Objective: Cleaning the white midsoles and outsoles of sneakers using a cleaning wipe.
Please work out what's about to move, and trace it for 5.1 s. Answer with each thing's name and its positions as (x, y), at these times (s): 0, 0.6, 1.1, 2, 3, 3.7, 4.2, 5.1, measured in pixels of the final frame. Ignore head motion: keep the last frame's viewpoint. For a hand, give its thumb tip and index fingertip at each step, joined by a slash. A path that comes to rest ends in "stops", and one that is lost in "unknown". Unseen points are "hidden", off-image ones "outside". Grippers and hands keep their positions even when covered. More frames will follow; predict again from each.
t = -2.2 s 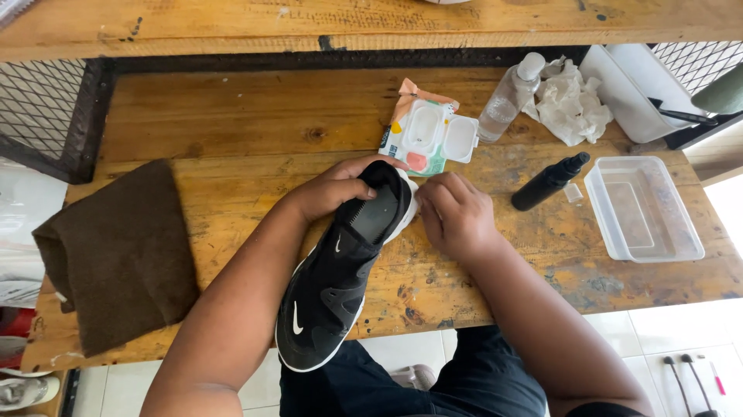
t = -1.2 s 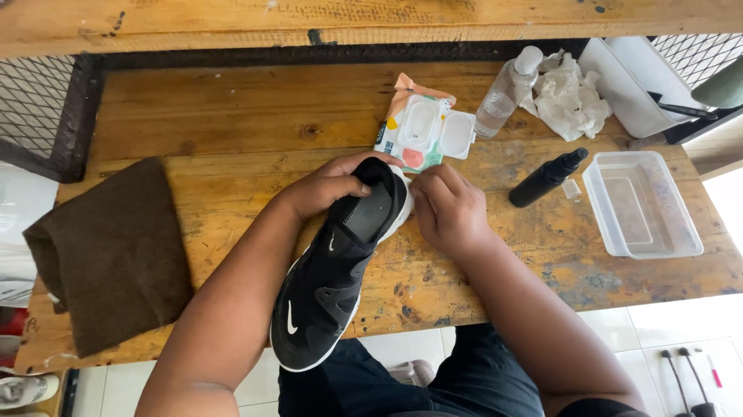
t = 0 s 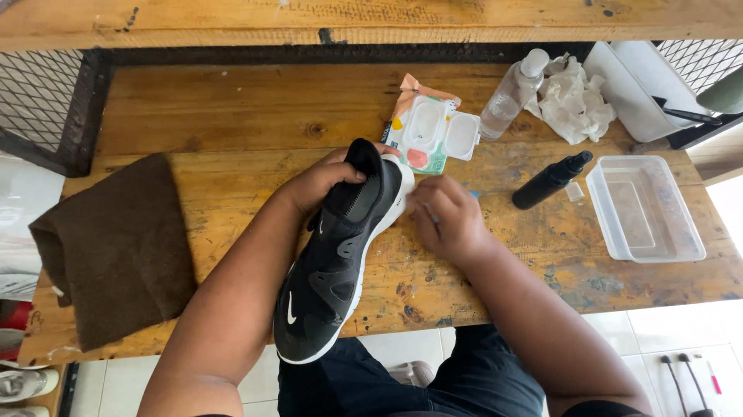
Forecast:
right hand: (417, 198)/(411, 196) (415, 204)/(417, 204) (418, 197)/(418, 198) (415, 201)/(415, 199) (411, 206)/(411, 209) (416, 199)/(419, 205) (409, 206)/(408, 214) (412, 207)/(408, 211)

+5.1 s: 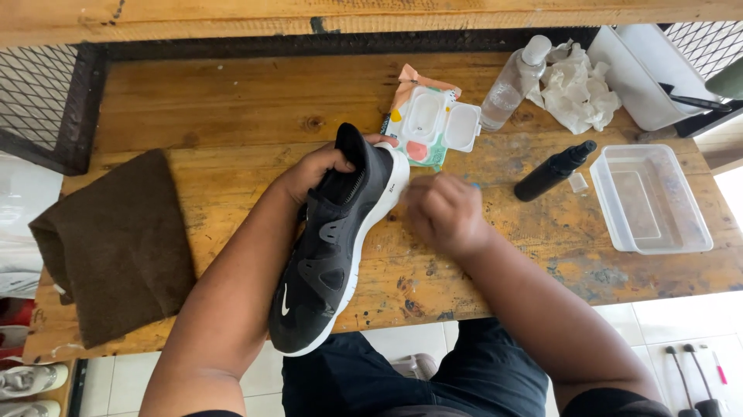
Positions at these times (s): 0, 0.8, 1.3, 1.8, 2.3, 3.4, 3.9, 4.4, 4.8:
small white cleaning wipe: hidden (395, 209) (407, 198) (418, 187) (413, 189) (405, 196) (407, 197) (408, 198) (415, 184)
right hand: (411, 200)/(407, 204) (405, 206)/(404, 208) (414, 196)/(413, 199) (425, 175)/(425, 168) (417, 176)/(415, 174) (413, 192)/(407, 194) (416, 187)/(413, 189) (411, 193)/(404, 187) (416, 182)/(413, 176)

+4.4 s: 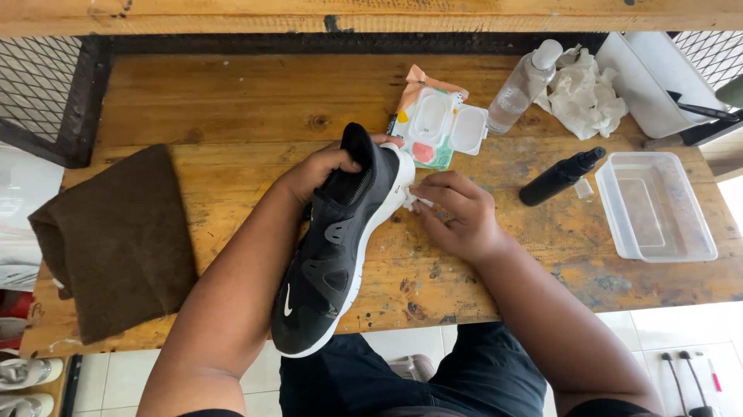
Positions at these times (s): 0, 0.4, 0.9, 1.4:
small white cleaning wipe: (416, 200) (422, 187) (430, 186) (424, 191)
right hand: (418, 196)/(412, 189) (424, 184)/(421, 179) (425, 184)/(430, 181) (418, 189)/(420, 185)

